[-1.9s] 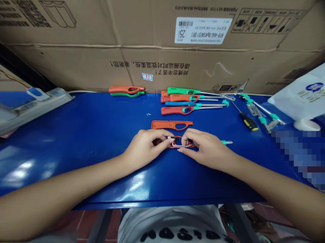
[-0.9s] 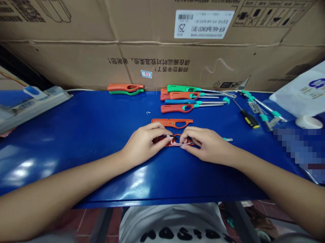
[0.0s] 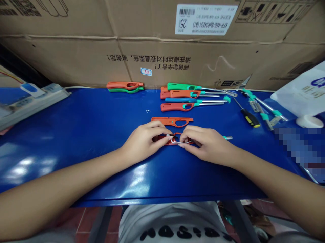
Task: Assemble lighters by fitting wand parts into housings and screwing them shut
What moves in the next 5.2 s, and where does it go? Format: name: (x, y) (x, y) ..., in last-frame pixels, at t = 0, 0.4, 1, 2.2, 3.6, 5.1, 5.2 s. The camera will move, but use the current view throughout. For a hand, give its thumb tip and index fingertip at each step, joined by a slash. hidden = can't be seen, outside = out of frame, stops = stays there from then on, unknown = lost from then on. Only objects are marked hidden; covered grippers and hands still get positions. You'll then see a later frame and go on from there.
orange lighter housing half with metal wand: (176, 140) (176, 140) (176, 139) (177, 146) (181, 144) (179, 141) (180, 140)
left hand: (170, 137)/(173, 136) (169, 137)/(172, 135) (169, 138)/(172, 135) (171, 148)/(179, 142) (175, 148)/(174, 143) (170, 145)/(178, 140) (170, 145)/(178, 140)
right hand: (182, 145)/(182, 146) (183, 145)/(183, 145) (186, 143)/(183, 146) (183, 144)/(176, 142) (200, 125)/(201, 129) (259, 94)/(265, 101) (268, 91)/(275, 99)

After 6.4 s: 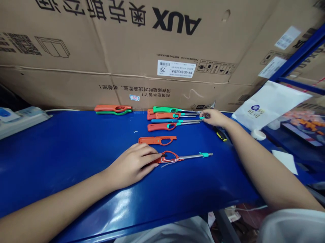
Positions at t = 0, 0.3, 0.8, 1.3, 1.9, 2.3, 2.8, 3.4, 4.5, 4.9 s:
teal plastic trigger: (202, 117) (197, 112) (176, 140) (179, 142) (178, 142) (178, 142) (178, 142) (178, 142) (180, 144) (173, 158)
left hand: (157, 164)/(163, 159) (157, 163)/(164, 158) (157, 163)/(165, 157) (159, 167)/(165, 162) (161, 163)/(168, 163) (161, 165)/(167, 165) (161, 165)/(166, 166) (161, 166)/(165, 166) (160, 169)/(167, 162) (159, 169)/(165, 162)
right hand: (204, 120)/(201, 118) (197, 117)/(195, 112) (176, 142)/(175, 136) (178, 145)/(180, 142) (171, 164)/(171, 165) (171, 162)/(171, 167) (173, 161)/(174, 164) (174, 162)/(174, 165) (182, 148)/(185, 146) (180, 160)/(183, 161)

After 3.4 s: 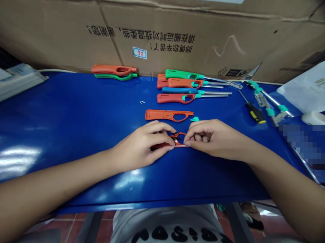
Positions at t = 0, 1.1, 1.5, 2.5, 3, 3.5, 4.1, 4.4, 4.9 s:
orange lighter housing half with metal wand: (178, 141) (179, 143) (177, 143) (173, 142) (173, 142) (172, 141) (170, 143) (172, 141) (172, 140)
teal plastic trigger: (195, 119) (197, 122) (187, 139) (179, 141) (179, 141) (178, 139) (175, 143) stops
left hand: (171, 146)/(176, 147) (170, 149)/(179, 143) (168, 149)/(176, 142) (169, 148)/(175, 140) (169, 148)/(175, 139) (169, 147)/(175, 139) (168, 152)/(176, 138) (173, 146)/(173, 141) (170, 145)/(172, 141)
right hand: (187, 142)/(186, 146) (199, 127)/(203, 125) (196, 142)/(199, 143) (187, 144)/(189, 149) (189, 146)/(187, 150) (190, 145)/(187, 147) (185, 149)/(186, 151) (181, 148)/(180, 140) (181, 146)/(178, 138)

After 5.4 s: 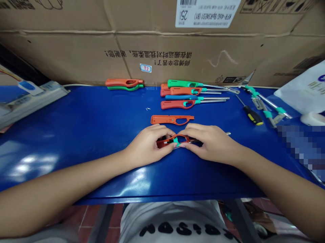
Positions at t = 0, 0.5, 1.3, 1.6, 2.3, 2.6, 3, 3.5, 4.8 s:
clear gas canister: (257, 103) (257, 103) (257, 103) (257, 103) (257, 103) (257, 103) (258, 97) (260, 94) (163, 133)
left hand: (175, 145)/(178, 140) (175, 141)/(176, 135) (171, 138)/(175, 136) (171, 138)/(175, 135) (170, 139)/(180, 136) (172, 152)/(181, 141) (171, 147)/(182, 141) (171, 147)/(182, 141) (172, 136)/(167, 133)
right hand: (182, 144)/(178, 137) (190, 142)/(180, 139) (194, 139)/(197, 143) (195, 140)/(196, 142) (187, 131)/(188, 133) (215, 107)/(221, 111) (249, 103)/(252, 100) (247, 97)/(251, 94) (181, 150)/(176, 147)

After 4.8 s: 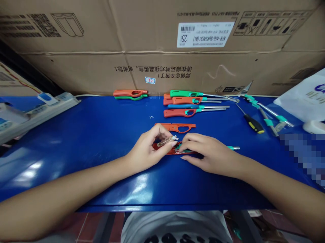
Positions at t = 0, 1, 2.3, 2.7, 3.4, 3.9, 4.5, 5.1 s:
clear gas canister: (167, 141) (166, 143) (170, 147) (170, 146) (170, 147) (170, 148) (170, 148) (169, 146)
left hand: (175, 144)/(170, 140) (176, 146)/(177, 142) (176, 150)/(184, 145) (176, 149)/(184, 144) (177, 151)/(186, 143) (178, 151)/(188, 143) (179, 151)/(189, 143) (178, 149)/(184, 144)
right hand: (184, 157)/(179, 154) (186, 153)/(189, 150) (187, 149)/(183, 151) (185, 150)/(185, 153) (185, 149)/(185, 153) (185, 148)/(185, 153) (183, 150)/(183, 153) (183, 142)/(184, 144)

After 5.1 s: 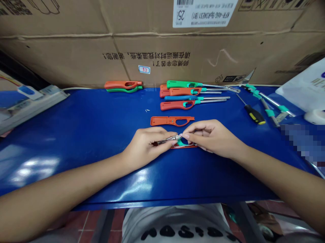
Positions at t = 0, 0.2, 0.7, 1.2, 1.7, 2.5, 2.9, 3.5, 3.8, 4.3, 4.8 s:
clear gas canister: (166, 140) (166, 140) (166, 141) (165, 138) (164, 149) (167, 148) (169, 148) (169, 148) hidden hidden hidden
left hand: (175, 143)/(181, 138) (176, 143)/(181, 139) (176, 143)/(179, 139) (172, 143)/(173, 135) (171, 150)/(169, 149) (171, 147)/(171, 149) (169, 146)/(170, 148) (169, 149)/(171, 150) (170, 150)/(180, 145) (170, 150)/(178, 145) (168, 151)/(181, 148)
right hand: (181, 136)/(181, 138) (180, 138)/(181, 139) (179, 141)/(181, 141) (182, 139)/(181, 140) (185, 137)/(182, 136) (185, 137)/(182, 137) (185, 137)/(182, 137) (187, 150)/(184, 147) (188, 149)/(186, 148) (191, 145)/(189, 146) (191, 145)/(189, 149)

